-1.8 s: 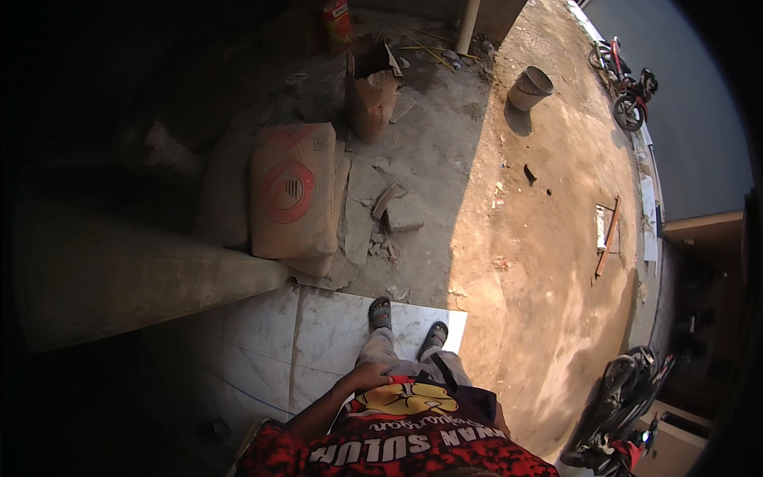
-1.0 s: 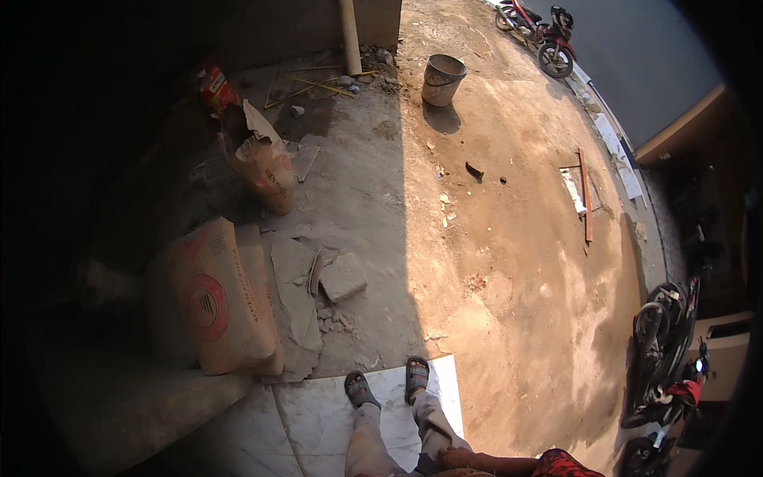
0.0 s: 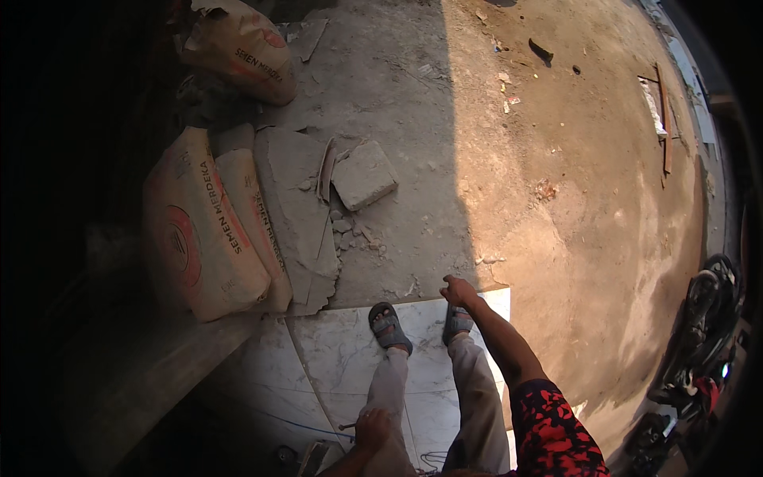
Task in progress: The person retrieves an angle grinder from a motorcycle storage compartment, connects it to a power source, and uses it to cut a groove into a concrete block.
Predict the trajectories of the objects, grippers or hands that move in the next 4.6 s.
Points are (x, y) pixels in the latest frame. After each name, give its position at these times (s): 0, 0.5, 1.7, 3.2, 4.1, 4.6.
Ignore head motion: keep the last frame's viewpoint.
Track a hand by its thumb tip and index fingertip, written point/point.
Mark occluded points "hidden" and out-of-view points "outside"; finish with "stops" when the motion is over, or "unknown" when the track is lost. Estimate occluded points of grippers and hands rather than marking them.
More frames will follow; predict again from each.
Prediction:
gray concrete block: (364, 175) (364, 175) (554, 322) (488, 377) stops
thin metal chisel rod: (355, 425) (364, 444) (336, 414) (490, 389) stops
left hand: (387, 419)/(384, 415) (383, 422)/(379, 419) (366, 418)/(365, 411) (493, 375)/(497, 369) (485, 354)/(497, 347) (492, 354)/(507, 346)
right hand: (440, 290)/(446, 280) (381, 176)/(410, 174) (557, 336)/(582, 337) (489, 412)/(489, 407) (444, 457)/(447, 459) (412, 464)/(408, 466)

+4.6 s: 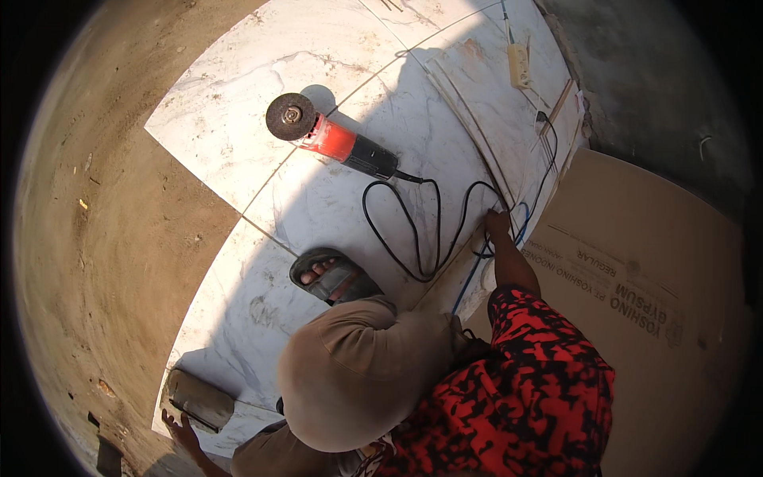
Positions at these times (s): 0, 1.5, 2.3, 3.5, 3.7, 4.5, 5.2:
red and black angle grinder: (334, 141) (334, 141) (334, 141) (260, 168) (147, 347) (154, 378) (166, 336)
left hand: (181, 415)/(162, 408) (372, 132)/(369, 108) (370, 137)/(367, 112) (235, 317)/(221, 275) (159, 438)/(139, 356) (156, 417)/(148, 375) (165, 377)/(151, 342)
right hand: (488, 212)/(496, 211) (512, 71)/(521, 71) (504, 68)/(509, 70) (271, 245)/(243, 194) (179, 413)/(145, 348) (185, 420)/(175, 395) (195, 376)/(175, 353)

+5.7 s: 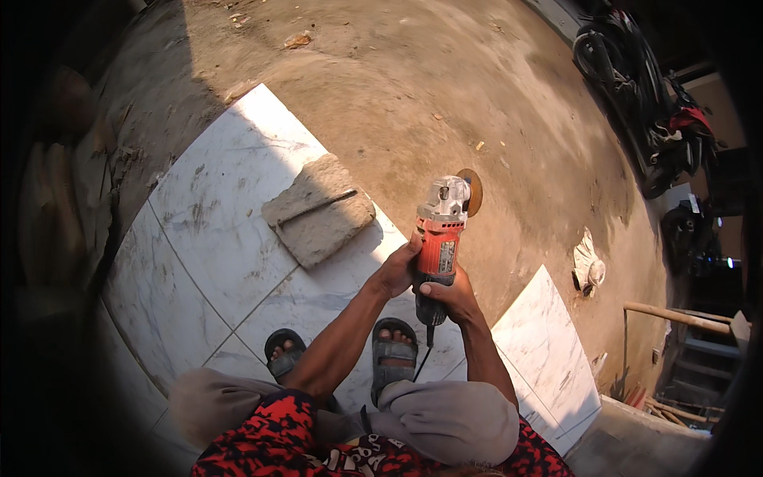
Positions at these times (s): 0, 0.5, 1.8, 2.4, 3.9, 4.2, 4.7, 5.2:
thin metal chisel rod: (316, 207) (316, 207) (316, 207) (316, 207) (314, 188) stops
red and black angle grinder: (439, 250) (442, 253) (445, 252) (437, 246) (395, 212) stops
left hand: (412, 231)/(444, 232) (418, 224)/(450, 229) (443, 239)/(458, 247) (455, 252)/(432, 237) (305, 201)/(304, 195) stops
right hand: (421, 287)/(424, 260) (425, 285)/(429, 261) (444, 279)/(434, 263) (419, 261)/(450, 233) (390, 236)/(405, 194) stops

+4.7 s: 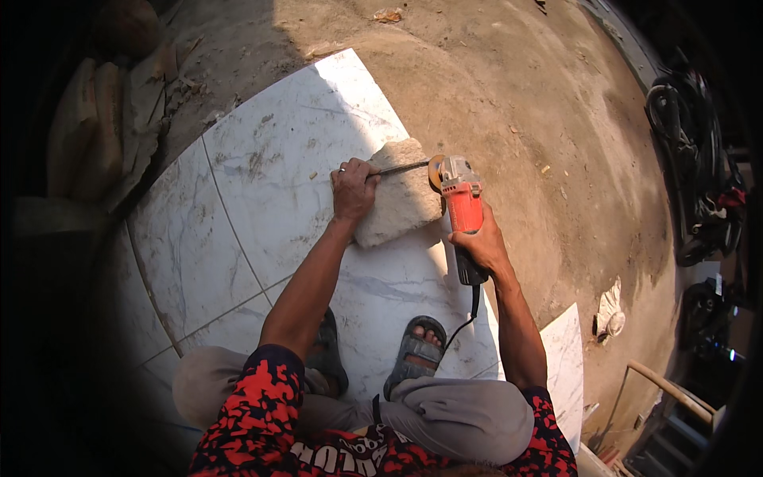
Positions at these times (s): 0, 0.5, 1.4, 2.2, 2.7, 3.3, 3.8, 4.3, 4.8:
red and black angle grinder: (465, 213) (466, 212) (469, 209) (469, 204) (469, 203) (468, 201) stops

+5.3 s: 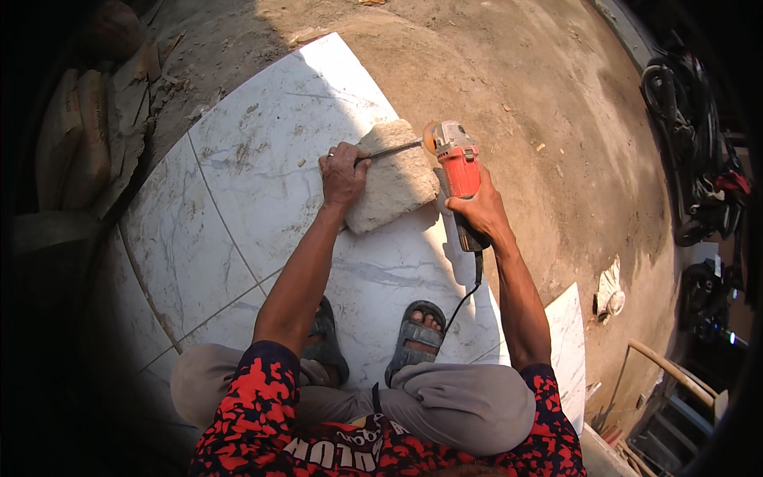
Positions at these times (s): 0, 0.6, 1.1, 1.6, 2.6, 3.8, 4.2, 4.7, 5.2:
red and black angle grinder: (463, 178) (460, 178) (461, 178) (460, 179) (461, 178) (459, 172) (458, 170) (457, 168) (474, 163)

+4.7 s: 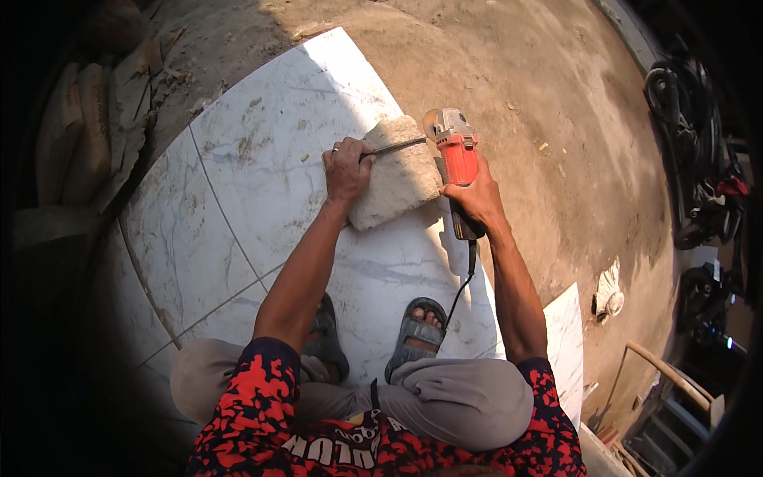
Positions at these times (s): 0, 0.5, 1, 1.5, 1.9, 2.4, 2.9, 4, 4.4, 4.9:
red and black angle grinder: (460, 166) (477, 162) (463, 167) (458, 170) (462, 169) (459, 170) (459, 171) (462, 168) (460, 169) hidden
right hand: (448, 190)/(471, 154) (461, 181)/(488, 147) (450, 188)/(474, 150) (445, 191)/(468, 155) stops

